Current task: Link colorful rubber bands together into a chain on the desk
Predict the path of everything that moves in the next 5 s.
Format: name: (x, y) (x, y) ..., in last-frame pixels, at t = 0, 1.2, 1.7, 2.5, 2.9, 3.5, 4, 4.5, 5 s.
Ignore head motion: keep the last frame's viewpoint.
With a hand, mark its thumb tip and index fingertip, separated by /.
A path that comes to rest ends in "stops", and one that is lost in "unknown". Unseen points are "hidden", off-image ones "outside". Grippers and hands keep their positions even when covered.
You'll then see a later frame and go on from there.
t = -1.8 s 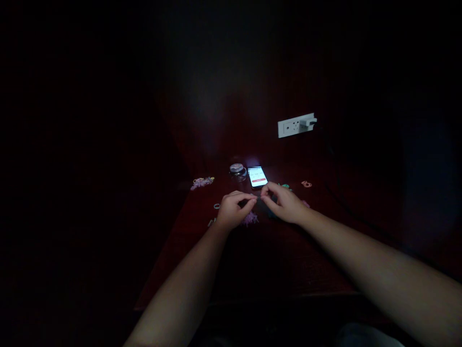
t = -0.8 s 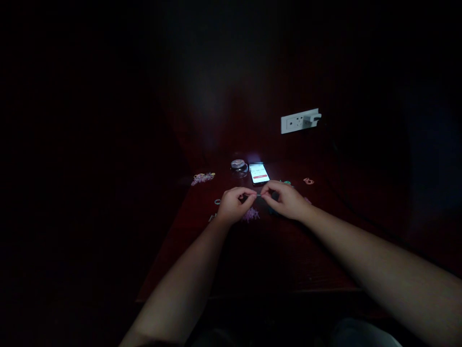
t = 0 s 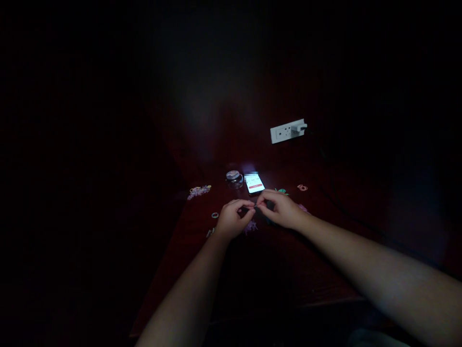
small yellow-green rubber band: (256, 206) (254, 210) (235, 202) (208, 235) (210, 235) (212, 237) (210, 238) (210, 240) (204, 234)
left hand: (254, 210)/(255, 206) (250, 210)/(250, 213) (231, 205)/(232, 207) (204, 236)/(206, 237) (207, 239)/(210, 235) (215, 249)/(210, 231) (209, 242)/(204, 239) (207, 246)/(205, 243) (199, 236)/(197, 233)

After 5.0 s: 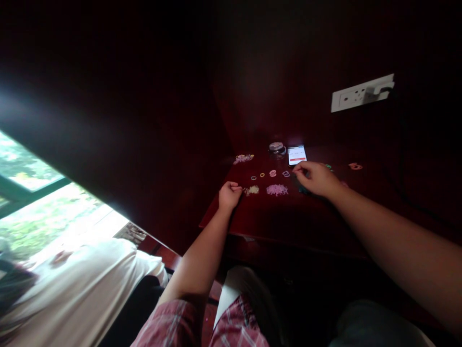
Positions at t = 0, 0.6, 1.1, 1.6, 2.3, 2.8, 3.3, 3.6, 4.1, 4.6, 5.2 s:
small bunch of purple rubber bands: hidden hidden hidden (243, 157) (244, 157) (244, 170) (242, 175) stops
left hand: (240, 189)/(238, 187) (252, 194)/(250, 190) (238, 180)/(241, 179) (245, 166)/(244, 162) (245, 160)/(247, 159) (243, 172)/(245, 169) (240, 177)/(241, 170) (244, 174)/(245, 174) (241, 171)/(242, 170) stops

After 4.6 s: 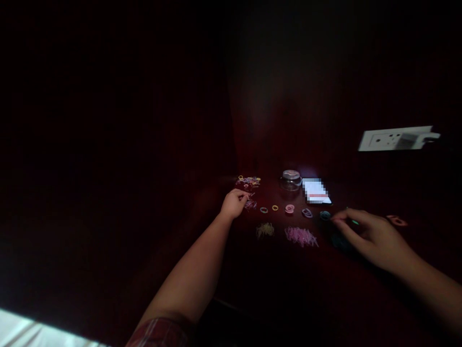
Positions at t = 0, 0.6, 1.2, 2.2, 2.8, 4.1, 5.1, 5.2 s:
small yellow-green rubber band: hidden hidden hidden (245, 193) (253, 193) (321, 226) stops
left hand: (247, 196)/(250, 196) (246, 194)/(247, 195) (248, 193)/(251, 195) (244, 193)/(241, 192) (254, 193)/(251, 192) (318, 232)/(318, 227) (316, 226)/(315, 223) (315, 226)/(316, 223)
right hand: (334, 223)/(333, 224) (335, 224)/(333, 225) (334, 224)/(333, 226) (333, 223)/(333, 227) (330, 224)/(330, 227) (326, 228)/(325, 231) (326, 230)/(323, 229) (325, 233)/(322, 228)

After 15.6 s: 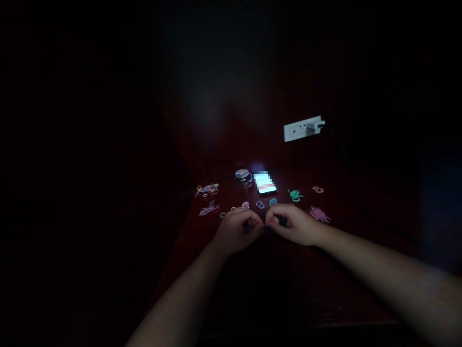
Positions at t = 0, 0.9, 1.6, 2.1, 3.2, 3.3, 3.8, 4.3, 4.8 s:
small yellow-green rubber band: (264, 225) (204, 238) (216, 241) (218, 241) (220, 239) (220, 239) hidden hidden hidden
left hand: (261, 225)/(261, 227) (200, 243)/(201, 243) (212, 247)/(214, 243) (219, 246)/(216, 241) (222, 247)/(221, 228) (219, 248)/(221, 229) (213, 247)/(219, 231) (214, 238)/(216, 228) (209, 220)/(205, 211)

